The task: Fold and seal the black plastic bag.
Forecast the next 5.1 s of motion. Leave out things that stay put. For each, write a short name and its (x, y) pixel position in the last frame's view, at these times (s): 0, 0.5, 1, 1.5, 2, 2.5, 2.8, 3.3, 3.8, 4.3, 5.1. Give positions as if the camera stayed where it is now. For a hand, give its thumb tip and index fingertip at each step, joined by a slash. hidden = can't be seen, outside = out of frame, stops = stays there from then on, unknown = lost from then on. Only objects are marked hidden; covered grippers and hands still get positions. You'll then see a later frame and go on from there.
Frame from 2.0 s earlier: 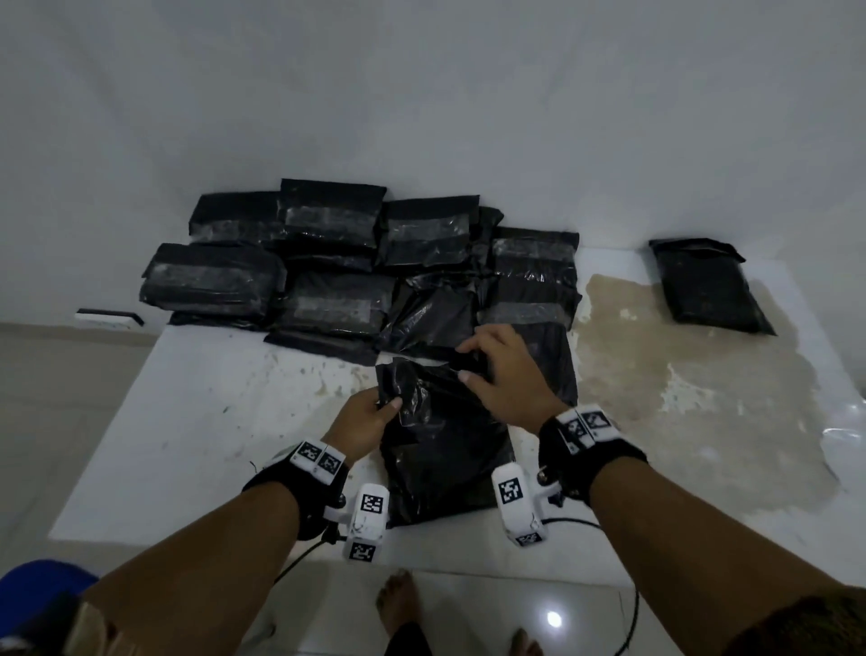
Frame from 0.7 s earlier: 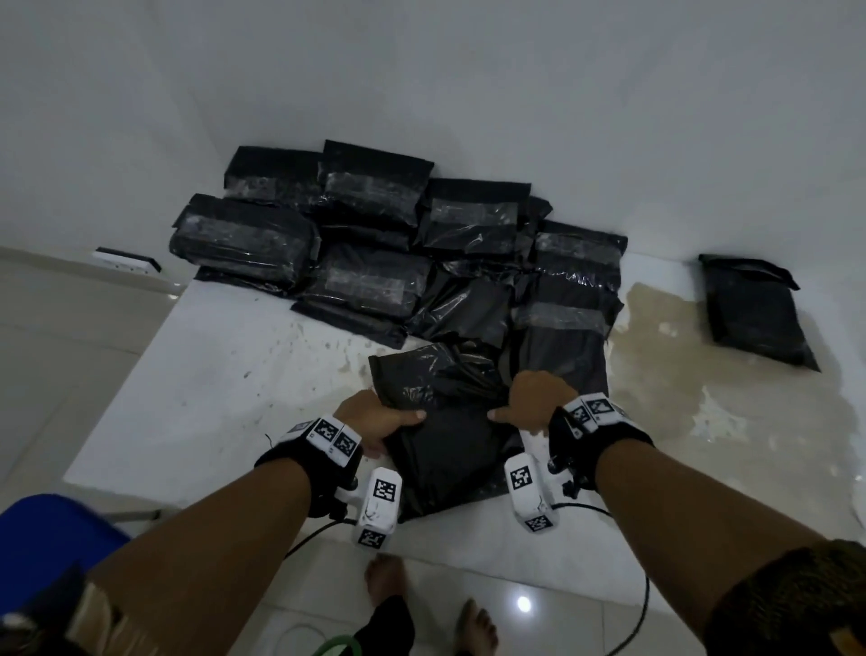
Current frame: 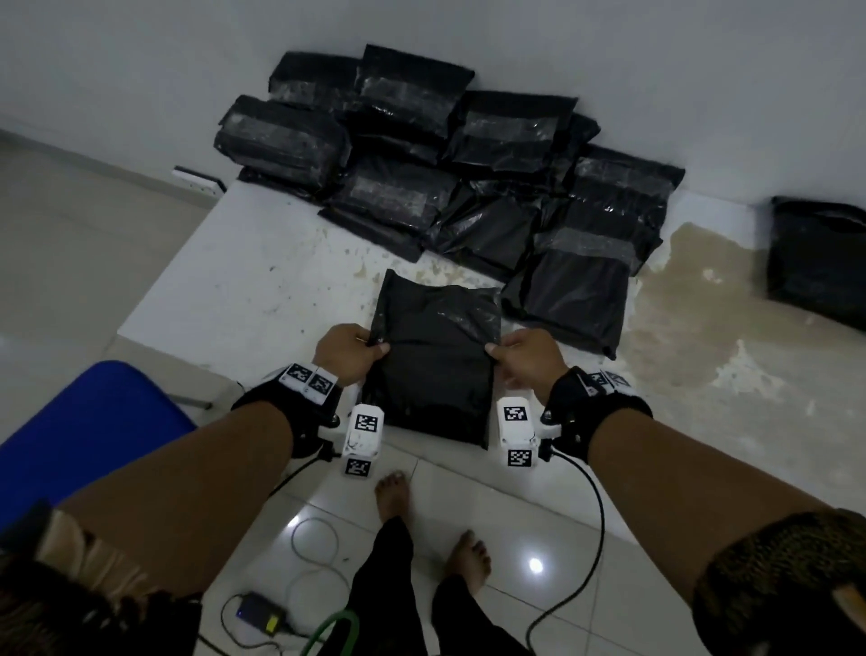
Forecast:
black plastic bag: (433, 358) (438, 357) (438, 345) (435, 348) (434, 341) (434, 344) (433, 342) (441, 336) (434, 337) (422, 352) (421, 348)
left hand: (387, 344)/(375, 354) (391, 326)/(377, 337) (399, 299)/(381, 315) (398, 297)/(391, 302) (387, 338)/(360, 352) (353, 375)/(353, 368) (377, 318)/(371, 321) (400, 275)/(392, 291) (402, 337)/(396, 320) (386, 302)/(373, 308) (379, 319)/(391, 302)
right hand: (488, 347)/(501, 363) (491, 349)/(499, 356) (499, 342)/(504, 360) (492, 321)/(504, 346) (475, 320)/(494, 356) (461, 349)/(480, 365) (485, 319)/(494, 352) (518, 291)/(515, 309) (462, 339)/(509, 341) (487, 321)/(490, 331) (477, 335)/(495, 344)

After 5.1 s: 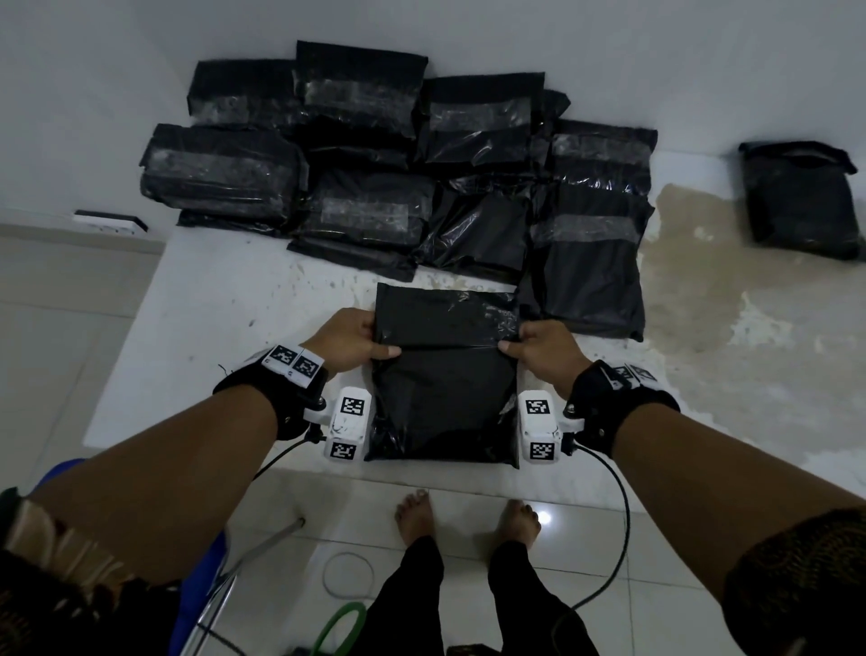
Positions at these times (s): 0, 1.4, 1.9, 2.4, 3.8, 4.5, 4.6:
black plastic bag: (445, 375) (440, 365) (443, 373) (444, 394) (447, 397) (559, 391) (559, 395)
left hand: (394, 355)/(398, 332) (399, 295)/(382, 314) (380, 350)/(390, 339) (377, 336)/(374, 351) (414, 355)/(380, 376) (524, 392)/(506, 380) (524, 395)/(505, 383)
right hand: (499, 347)/(524, 355) (494, 310)/(508, 335) (510, 355)/(508, 346) (526, 336)/(524, 356) (493, 373)/(523, 403) (599, 391)/(622, 409) (602, 392)/(620, 410)

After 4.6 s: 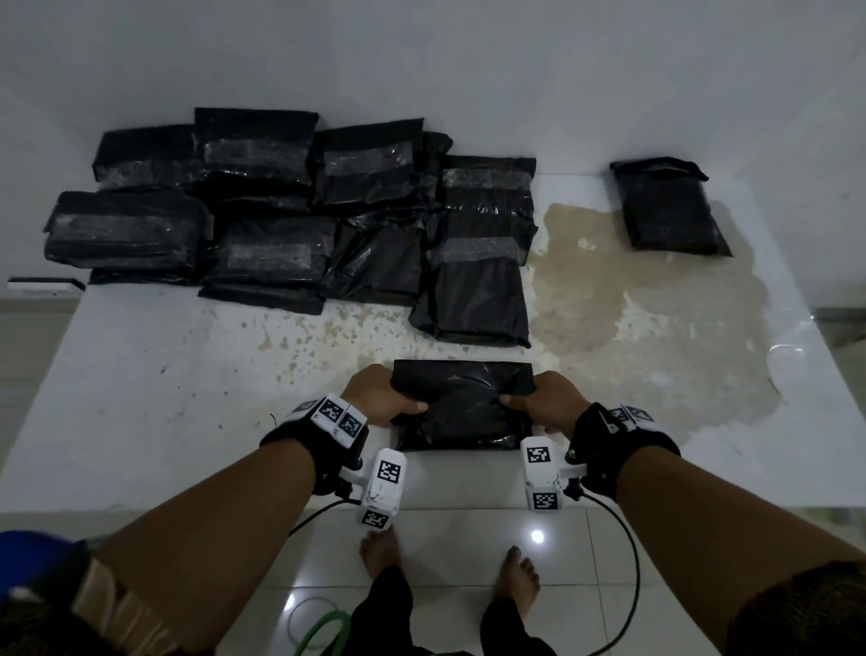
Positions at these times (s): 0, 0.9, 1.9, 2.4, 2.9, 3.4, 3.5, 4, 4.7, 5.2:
black plastic bag: (461, 404) (463, 405) (465, 407) (490, 408) (498, 411) (508, 410) (512, 412) (480, 391) stops
left hand: (427, 409)/(413, 400) (413, 370)/(408, 364) (439, 419)/(415, 423) (439, 455)/(431, 440) (467, 400)/(460, 389) (521, 429)/(496, 402) (528, 418)/(501, 409) (642, 395)/(612, 385) (687, 385)/(665, 375) (677, 377)/(656, 370)
right hand: (498, 397)/(519, 412) (506, 358)/(520, 370) (505, 405)/(548, 418) (529, 410)/(566, 432) (541, 405)/(580, 419) (579, 390)/(616, 408) (603, 380)/(626, 396) (796, 387)/(801, 385) (843, 355)/(848, 349) (792, 353)/(787, 338)

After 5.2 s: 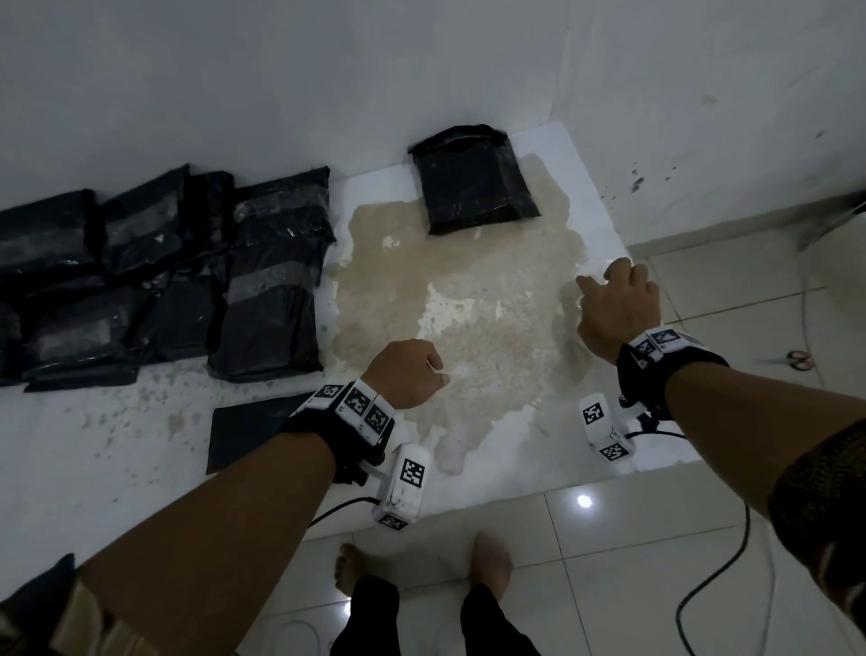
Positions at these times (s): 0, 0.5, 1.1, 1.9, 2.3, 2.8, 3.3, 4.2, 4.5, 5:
strip of clear tape: hidden hidden hidden hidden hidden hidden hidden (472, 256) (409, 260) (331, 292)
left hand: (448, 373)/(436, 367) (445, 377)/(435, 372) (442, 383)/(432, 378) (420, 385)/(411, 379) (420, 381)/(413, 378) (415, 386)/(407, 383) (421, 385)/(412, 381) (400, 265)/(408, 267) (391, 241)/(392, 256) (317, 282)/(323, 280)
right hand: (592, 311)/(592, 294) (593, 308)/(593, 288) (601, 322)/(588, 302) (590, 315)/(593, 293) (585, 308)/(588, 300) (599, 306)/(596, 298) (589, 296)/(584, 287) (460, 236)/(469, 242) (394, 243)/(406, 250) (306, 295)/(326, 277)

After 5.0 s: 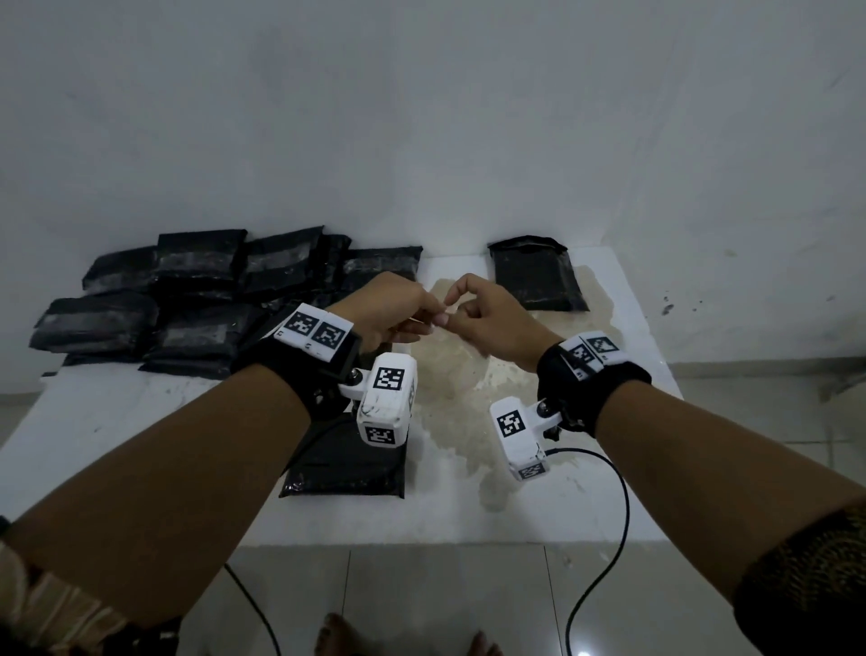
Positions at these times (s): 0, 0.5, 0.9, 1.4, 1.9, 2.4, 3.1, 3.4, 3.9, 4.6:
strip of clear tape: (444, 322) (405, 313) (364, 300) (310, 313) (293, 387) (290, 437) (333, 444) (333, 450) (338, 460) (341, 465)
left hand: (445, 308)/(447, 309) (378, 288)/(375, 301) (317, 273)/(316, 287) (250, 301)/(256, 318) (235, 412)/(235, 394) (307, 364)/(324, 369) (299, 441)/(299, 442) (300, 445)/(296, 452) (303, 453)/(298, 458) (312, 463)/(299, 468)
right hand: (437, 315)/(451, 306) (423, 327)/(436, 329) (414, 316)/(423, 326) (372, 313)/(367, 321) (336, 353)/(337, 379) (307, 399)/(304, 374) (369, 440)/(376, 438) (374, 448)/(372, 453) (372, 449)/(387, 441) (372, 460)/(394, 453)

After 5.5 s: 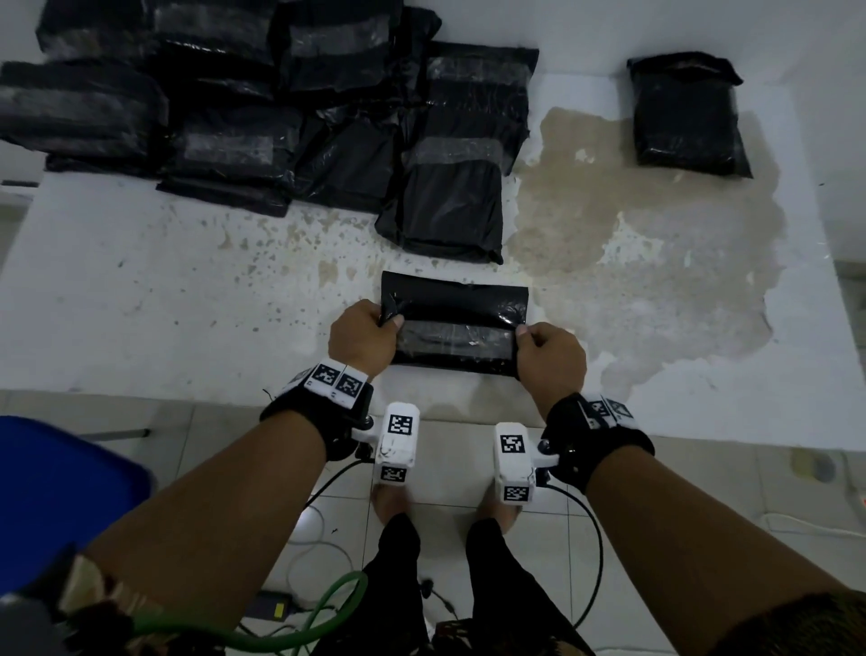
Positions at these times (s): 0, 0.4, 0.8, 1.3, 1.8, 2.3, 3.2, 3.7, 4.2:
black plastic bag: (453, 323) (454, 325) (459, 325) (473, 322) (488, 238) (491, 71) (492, 55) stops
strip of clear tape: (456, 339) (453, 341) (460, 342) (470, 328) (486, 248) (488, 86) (491, 56) (485, 63) (487, 65)
left hand: (397, 313)/(382, 322) (434, 354)/(391, 337) (458, 350)/(388, 328) (427, 331)/(420, 344) (440, 230)/(440, 237) (390, 121)/(389, 121) (364, 115)/(367, 114) (370, 119)/(373, 120) (435, 91)/(437, 91)
right hand: (519, 326)/(517, 346) (484, 351)/(519, 354) (511, 341)/(530, 349) (528, 334)/(543, 346) (528, 265)/(525, 261) (518, 98)/(518, 98) (523, 56)/(529, 74) (526, 71)/(522, 76) (550, 107)/(546, 102)

